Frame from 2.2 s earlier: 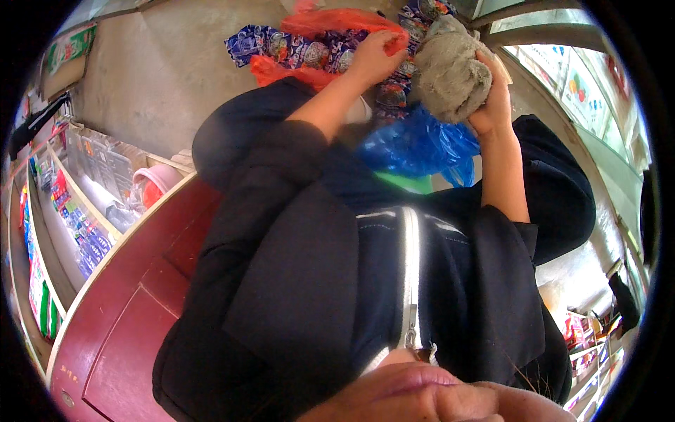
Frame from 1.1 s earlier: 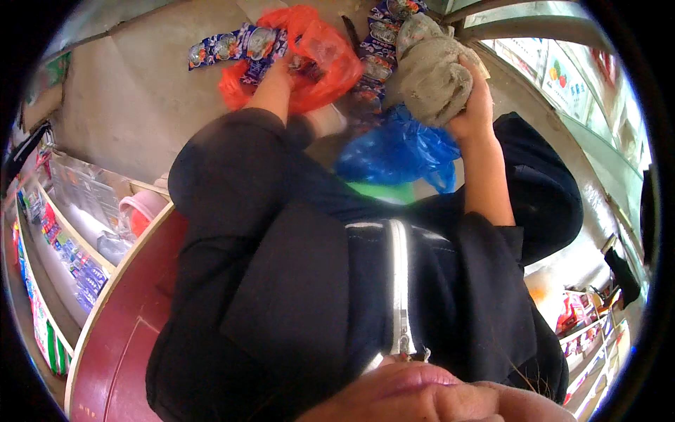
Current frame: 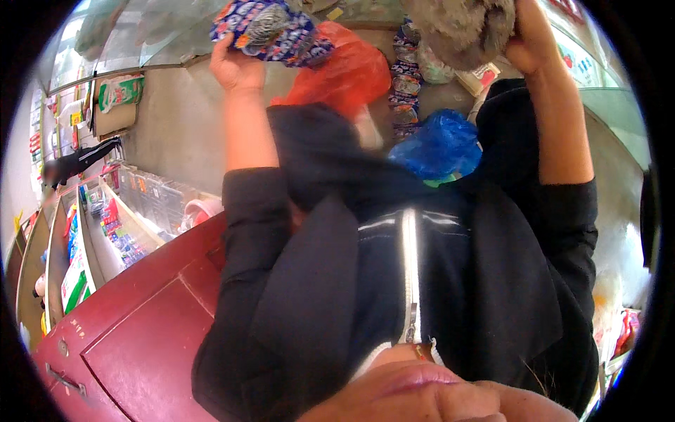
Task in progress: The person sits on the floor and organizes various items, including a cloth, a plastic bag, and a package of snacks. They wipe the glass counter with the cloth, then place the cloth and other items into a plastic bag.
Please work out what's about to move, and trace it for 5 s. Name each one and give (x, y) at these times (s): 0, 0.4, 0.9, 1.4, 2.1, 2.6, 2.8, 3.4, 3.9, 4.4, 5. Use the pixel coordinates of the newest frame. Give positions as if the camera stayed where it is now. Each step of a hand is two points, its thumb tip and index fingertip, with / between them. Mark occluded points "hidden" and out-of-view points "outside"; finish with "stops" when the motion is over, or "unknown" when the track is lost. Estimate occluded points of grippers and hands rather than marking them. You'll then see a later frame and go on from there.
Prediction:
gray cleaning cloth: (464, 26) outside outside (412, 34) outside outside outside outside outside (422, 9) (412, 24)
strip of blue snack packets: (272, 32) (335, 32) (367, 34) (364, 1) (371, 12) (362, 1) (373, 47) (378, 15) (364, 61) (372, 7) outside
left hand: (226, 40)/(229, 21) (296, 27)/(302, 18) (331, 27)/(331, 11) (308, 32)/(321, 1) (340, 0)/outside (358, 27)/(349, 0) (354, 25)/(345, 1) (370, 47)/(368, 15) (357, 29)/(353, 12) (364, 46)/(358, 11) outside
right hand: outside outside (356, 3)/outside outside outside outside outside outside (350, 37)/(322, 9) outside (373, 20)/(375, 20)

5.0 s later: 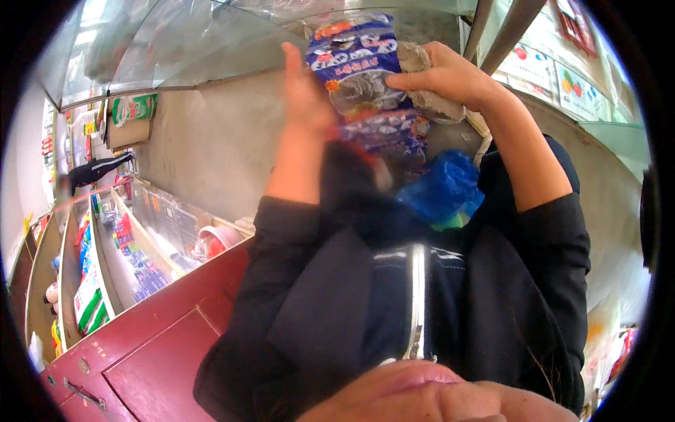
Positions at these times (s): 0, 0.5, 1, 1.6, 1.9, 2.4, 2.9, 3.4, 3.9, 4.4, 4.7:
gray cleaning cloth: (430, 90) (431, 94) (349, 38) (411, 38) (363, 50) (441, 68) (428, 33) (429, 42) (346, 37) (359, 33) (352, 34)
strip of blue snack packets: (361, 79) (363, 76) (386, 125) (390, 88) (392, 138) (385, 80) (369, 69) (375, 79) (401, 131) (397, 141) (394, 126)
left hand: (283, 43)/(348, 34) (349, 69)/(361, 50) (373, 87)/(366, 48) (389, 108)/(393, 67) (388, 106)/(387, 68) (384, 118)/(383, 74) (278, 70)/(339, 29) (328, 54)/(349, 41) (371, 71)/(370, 47) (341, 47)/(362, 36) (337, 45)/(368, 37)
right hand: (392, 87)/(394, 80) (407, 96)/(416, 84) (379, 76)/(352, 39) (397, 20)/(387, 6) (379, 79)/(343, 50) (411, 16)/(403, 29) (405, 60)/(397, 37) (411, 42)/(413, 35) (369, 63)/(355, 21) (367, 73)/(347, 34) (377, 57)/(358, 23)

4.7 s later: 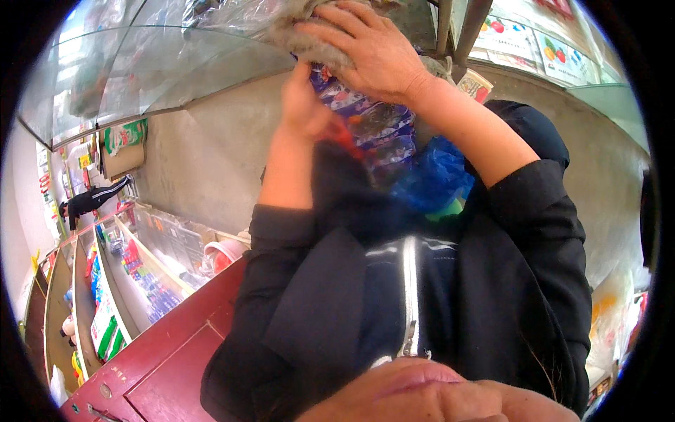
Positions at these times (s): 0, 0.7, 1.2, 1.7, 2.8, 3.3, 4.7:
gray cleaning cloth: (311, 37) (436, 39) (413, 116) (416, 90) (325, 80) (395, 86) (314, 66)
strip of blue snack packets: (371, 121) (340, 102) (340, 106) (363, 113) (345, 120) (324, 92) (354, 107)
left hand: (300, 50)/(332, 36) (274, 53)/(305, 36) (245, 58)/(282, 34) (345, 99)/(354, 82) (283, 59)/(312, 43) (272, 62)/(304, 44) (287, 58)/(315, 38)
right hand: (340, 55)/(315, 25) (416, 1)/outside (372, 103)/(375, 87) (368, 25)/(361, 40) (331, 91)/(305, 67) (366, 62)/(354, 56) (335, 67)/(309, 38)

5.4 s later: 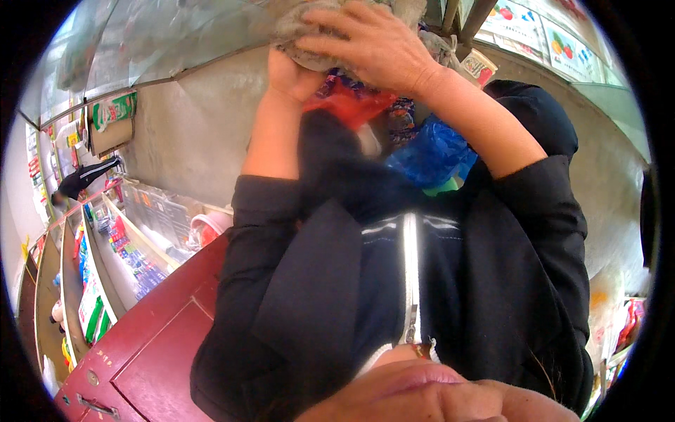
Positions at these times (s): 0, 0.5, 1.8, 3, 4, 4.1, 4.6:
gray cleaning cloth: (322, 37) (404, 37) (410, 37) (313, 8) (381, 25) (355, 31) (415, 43)
strip of blue snack packets: (343, 84) (334, 44) (338, 42) (346, 57) (332, 40) (325, 46) (326, 40)
left hand: (291, 21)/(321, 4) (280, 19)/(313, 2) (299, 17)/(336, 3) (288, 14)/outside (289, 17)/(318, 1) (285, 19)/(312, 2) (269, 22)/(295, 7)
right hand: (342, 39)/(313, 20) (384, 3)/outside outside (353, 22)/(330, 8) outside (359, 24)/(333, 2) (388, 11)/outside

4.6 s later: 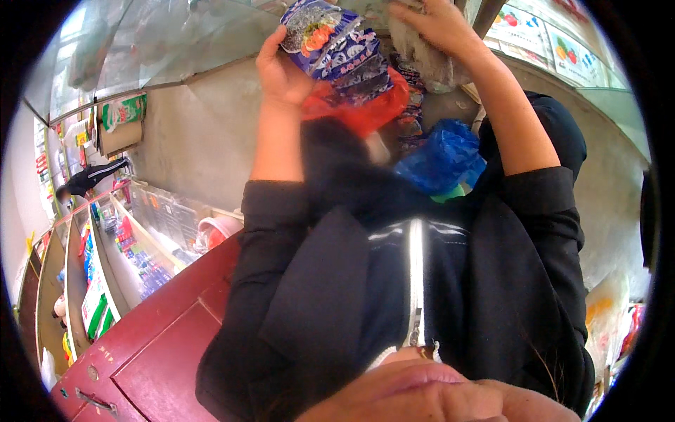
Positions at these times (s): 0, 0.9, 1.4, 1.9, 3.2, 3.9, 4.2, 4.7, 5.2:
gray cleaning cloth: (422, 51) (410, 53) (415, 60) (418, 76) (341, 10) stops
strip of blue snack packets: (335, 47) (345, 51) (355, 61) (282, 48) (334, 17) (369, 46) (369, 50) (345, 51) (346, 90)
left hand: (280, 29)/(305, 14) (303, 41)/(322, 12) (315, 46)/(303, 7) (260, 63)/(222, 41) (347, 53)/(333, 17) (362, 72)/(347, 41) (386, 73)/(371, 40) (302, 38)/(278, 22) (299, 51)/(280, 29)
right hand: (395, 18)/outside (383, 11)/outside (398, 18)/(394, 7) (415, 49)/(424, 42) (364, 37)/(355, 7) outside outside outside outside/(353, 17)

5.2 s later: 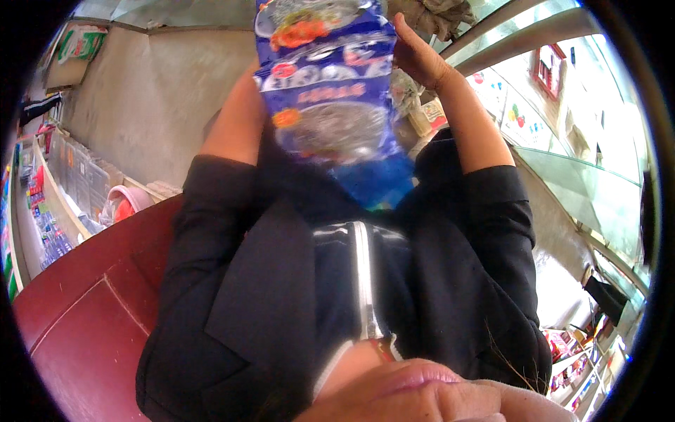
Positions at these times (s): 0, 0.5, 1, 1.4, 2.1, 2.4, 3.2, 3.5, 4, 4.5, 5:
strip of blue snack packets: (329, 84) (315, 95) (356, 99) (406, 84) (411, 90) (419, 90) (418, 93) (412, 94) (385, 95) (355, 127) (353, 134)
red plastic bag: (322, 101) (322, 101) (322, 101) (290, 98) (293, 95) (301, 92) (297, 115) (291, 108) (290, 98) (304, 90) (295, 98)
left hand: (310, 32)/(301, 6) (302, 29)/(297, 8) (309, 44)/(308, 15) (289, 108)/(291, 94) (253, 92)/(252, 88) (300, 110)/(305, 94) (288, 108)/(289, 112) (273, 108)/(266, 109) (240, 78)/(248, 70) (279, 99)/(283, 74) (277, 59)/(276, 58)
right hand: (401, 15)/(363, 26) (361, 59)/(341, 44) (390, 79)/(372, 81) (437, 72)/(419, 62) (456, 72)/(442, 55) (456, 75)/(444, 58) (454, 79)/(446, 63) (448, 78)/(439, 60) (427, 78)/(420, 58) (366, 134)/(361, 110) (368, 123)/(359, 114)

